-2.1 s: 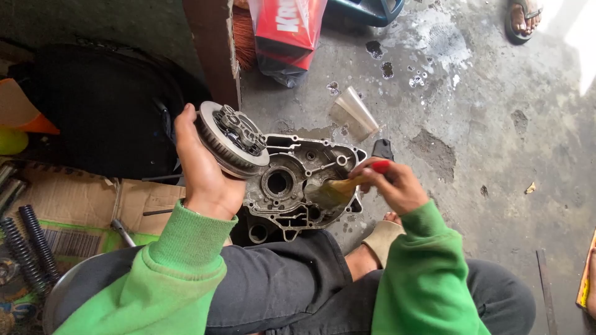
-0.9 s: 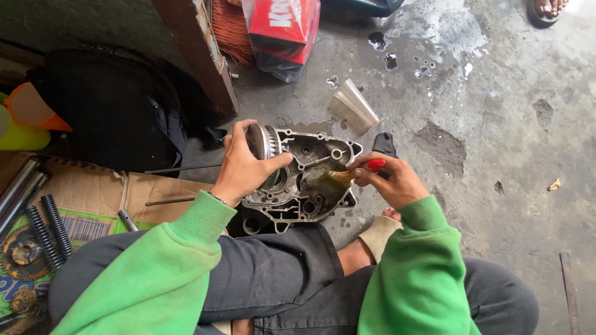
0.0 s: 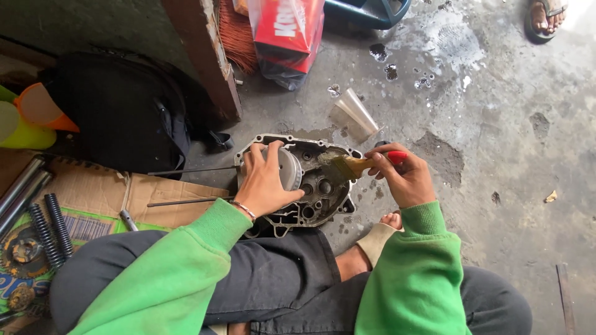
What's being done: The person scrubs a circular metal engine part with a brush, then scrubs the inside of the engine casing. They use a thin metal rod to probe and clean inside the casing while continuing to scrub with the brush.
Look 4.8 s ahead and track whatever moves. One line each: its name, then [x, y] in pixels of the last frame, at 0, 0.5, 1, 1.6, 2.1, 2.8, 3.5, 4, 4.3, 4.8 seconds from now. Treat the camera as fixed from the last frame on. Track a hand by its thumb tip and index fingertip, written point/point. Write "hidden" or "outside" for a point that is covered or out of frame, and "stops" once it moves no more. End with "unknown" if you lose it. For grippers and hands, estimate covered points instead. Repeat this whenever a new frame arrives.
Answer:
paintbrush with red-tipped wooden handle: [359, 165] [359, 164] [363, 157] [312, 149] [278, 151] [265, 179] [272, 199] [267, 179] [269, 175] [261, 167]
left hand: [301, 194]/[282, 145] [305, 196]/[285, 148] [311, 196]/[289, 144] [282, 149]/[280, 152] [283, 163]/[277, 152] [267, 182]/[266, 178] [274, 203]/[274, 197] [275, 178]/[270, 175] [281, 176]/[274, 174] [272, 168]/[267, 169]
right hand: [375, 155]/[369, 153] [372, 153]/[369, 152] [377, 146]/[371, 145] [326, 159]/[325, 153] [297, 179]/[302, 144] [304, 196]/[309, 168] [311, 172]/[305, 166] [309, 178]/[305, 169] [314, 172]/[310, 166] [308, 181]/[308, 168]

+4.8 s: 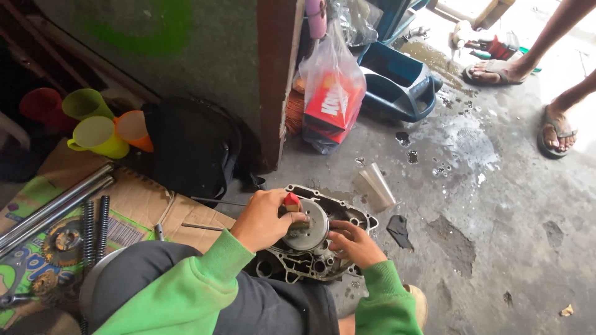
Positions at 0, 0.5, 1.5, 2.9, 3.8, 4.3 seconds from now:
paintbrush with red-tipped wooden handle: [295, 212] [289, 190] [296, 206] [291, 202] [293, 192] [287, 188]
left hand: [305, 215]/[300, 215] [296, 191]/[292, 191] [307, 205]/[303, 205] [300, 200]/[295, 200] [301, 187]/[294, 187] [290, 184]/[289, 179]
right hand: [329, 235]/[329, 224] [328, 223]/[329, 221] [336, 218]/[334, 219] [322, 237]/[330, 221] [339, 231]/[332, 221] [305, 232]/[320, 221]

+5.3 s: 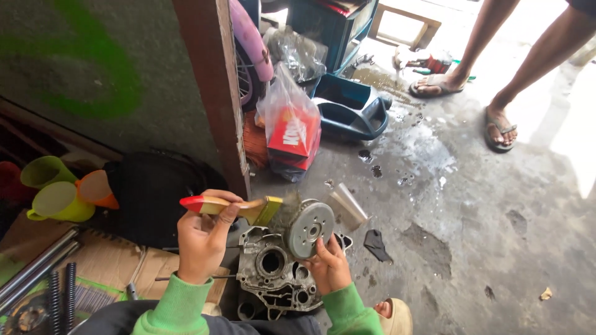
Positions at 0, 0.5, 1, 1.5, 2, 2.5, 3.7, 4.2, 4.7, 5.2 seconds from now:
round metal clutch assembly: [310, 229] [312, 239] [317, 234] [320, 236] [319, 236] [318, 236] [327, 231] [344, 219] [344, 225] [347, 252]
paintbrush with red-tipped wooden handle: [242, 208] [246, 217] [252, 220] [251, 221] [242, 214] [244, 214] [287, 224] [314, 266] [319, 271] [299, 242]
left hand: [236, 204]/[240, 206] [240, 209]/[241, 211] [245, 209]/[246, 211] [244, 212]/[244, 214] [234, 204]/[233, 206] [234, 204]/[235, 205] [283, 237]/[288, 227] [315, 294]/[320, 287] [323, 295]/[324, 292] [299, 263]/[307, 254]
right hand: [317, 242]/[317, 223] [315, 241]/[318, 227] [319, 239]/[325, 226] [323, 238]/[327, 225] [325, 237]/[328, 225] [323, 236]/[327, 225] [340, 230]/[312, 225] [335, 236]/[312, 231] [340, 236]/[322, 234] [338, 231]/[320, 231]

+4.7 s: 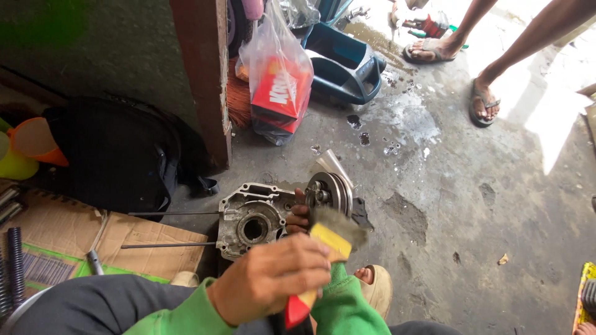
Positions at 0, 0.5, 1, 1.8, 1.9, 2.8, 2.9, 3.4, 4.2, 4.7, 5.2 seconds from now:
round metal clutch assembly: [329, 195] [330, 222] [316, 223] [316, 211] [314, 210] [316, 220] [315, 220] [316, 223] [306, 223] [311, 219] [315, 219]
paintbrush with red-tipped wooden handle: [321, 256] [300, 223] [286, 212] [251, 192] [250, 193] [257, 207] [254, 197] [266, 209] [293, 220] [308, 252] [300, 247]
left hand: [325, 283]/[327, 279] [299, 246]/[309, 237] [285, 222]/[287, 214] [241, 186]/[240, 187] [242, 186]/[241, 188] [258, 201]/[255, 198] [252, 190]/[250, 190] [261, 204]/[261, 205] [288, 231]/[295, 224] [310, 268]/[317, 260] [299, 253]/[303, 249]
right hand: [324, 206]/[305, 203] [322, 201]/[304, 201] [319, 205]/[298, 208] [321, 217]/[296, 203] [319, 222]/[304, 197] [348, 205]/[297, 185] [347, 205]/[296, 187] [346, 207]/[300, 186] [332, 204]/[299, 188] [340, 207]/[310, 190] [345, 207]/[314, 185]

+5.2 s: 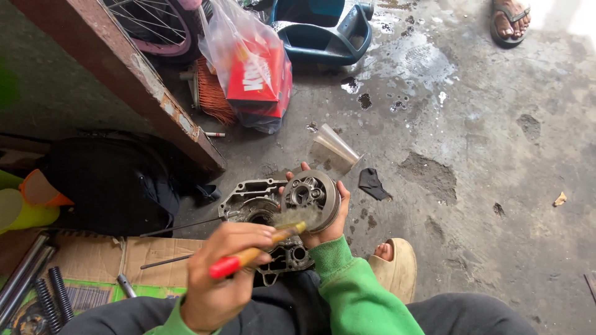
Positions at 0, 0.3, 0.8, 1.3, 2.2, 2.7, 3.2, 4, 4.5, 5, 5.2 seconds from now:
round metal clutch assembly: [309, 200] [300, 208] [301, 210] [309, 204] [293, 214] [300, 207] [303, 205] [296, 208] [292, 212] [299, 208] [298, 210]
paintbrush with red-tipped wooden handle: [266, 242] [224, 207] [230, 209] [204, 199] [234, 214] [236, 217] [233, 215] [246, 214] [263, 222] [260, 223] [269, 224]
left hand: [268, 248]/[269, 245] [218, 213]/[216, 208] [225, 212]/[225, 207] [199, 199]/[203, 201] [229, 215]/[234, 209] [232, 222]/[234, 214] [222, 209]/[226, 208] [245, 220]/[242, 212] [261, 232]/[263, 223] [260, 229]/[259, 221] [270, 236]/[268, 224]
right hand: [338, 181]/[302, 165] [328, 184]/[286, 167] [327, 183]/[284, 167] [339, 182]/[294, 166] [319, 183]/[273, 175] [327, 182]/[291, 174] [327, 183]/[295, 172] [314, 192]/[304, 175] [310, 194]/[302, 183] [320, 192]/[308, 182] [318, 195]/[313, 184]

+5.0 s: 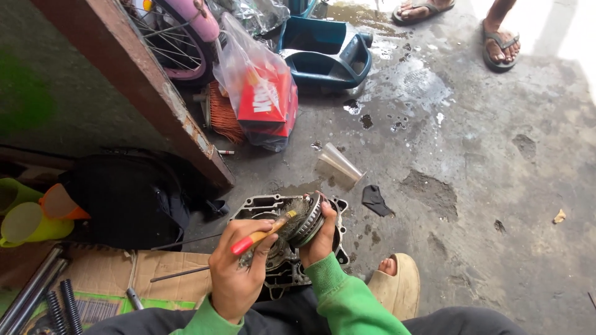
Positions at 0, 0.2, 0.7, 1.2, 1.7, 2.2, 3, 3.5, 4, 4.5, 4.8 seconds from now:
round metal clutch assembly: [305, 220] [304, 221] [299, 225] [311, 220] [317, 216] [313, 215] [301, 224] [298, 229] [300, 224] [311, 213] [316, 212]
paintbrush with red-tipped wooden handle: [272, 229] [279, 231] [283, 236] [281, 240] [275, 235] [269, 235] [257, 224] [248, 219] [237, 215] [245, 216] [286, 259]
left hand: [272, 235]/[271, 228] [280, 242]/[278, 231] [282, 245]/[285, 240] [282, 251]/[280, 239] [277, 251]/[275, 238] [273, 250]/[279, 239] [256, 230]/[257, 225] [237, 224]/[247, 219] [230, 220]/[234, 213] [239, 221]/[242, 217] [292, 273]/[293, 266]
right hand: [325, 204]/[313, 195] [323, 207]/[318, 196] [319, 210]/[310, 193] [335, 205]/[318, 188] [344, 202]/[319, 186] [341, 200]/[302, 187] [329, 209]/[288, 185] [324, 208]/[278, 187] [329, 206]/[283, 184] [341, 199]/[302, 182] [342, 199]/[314, 192]

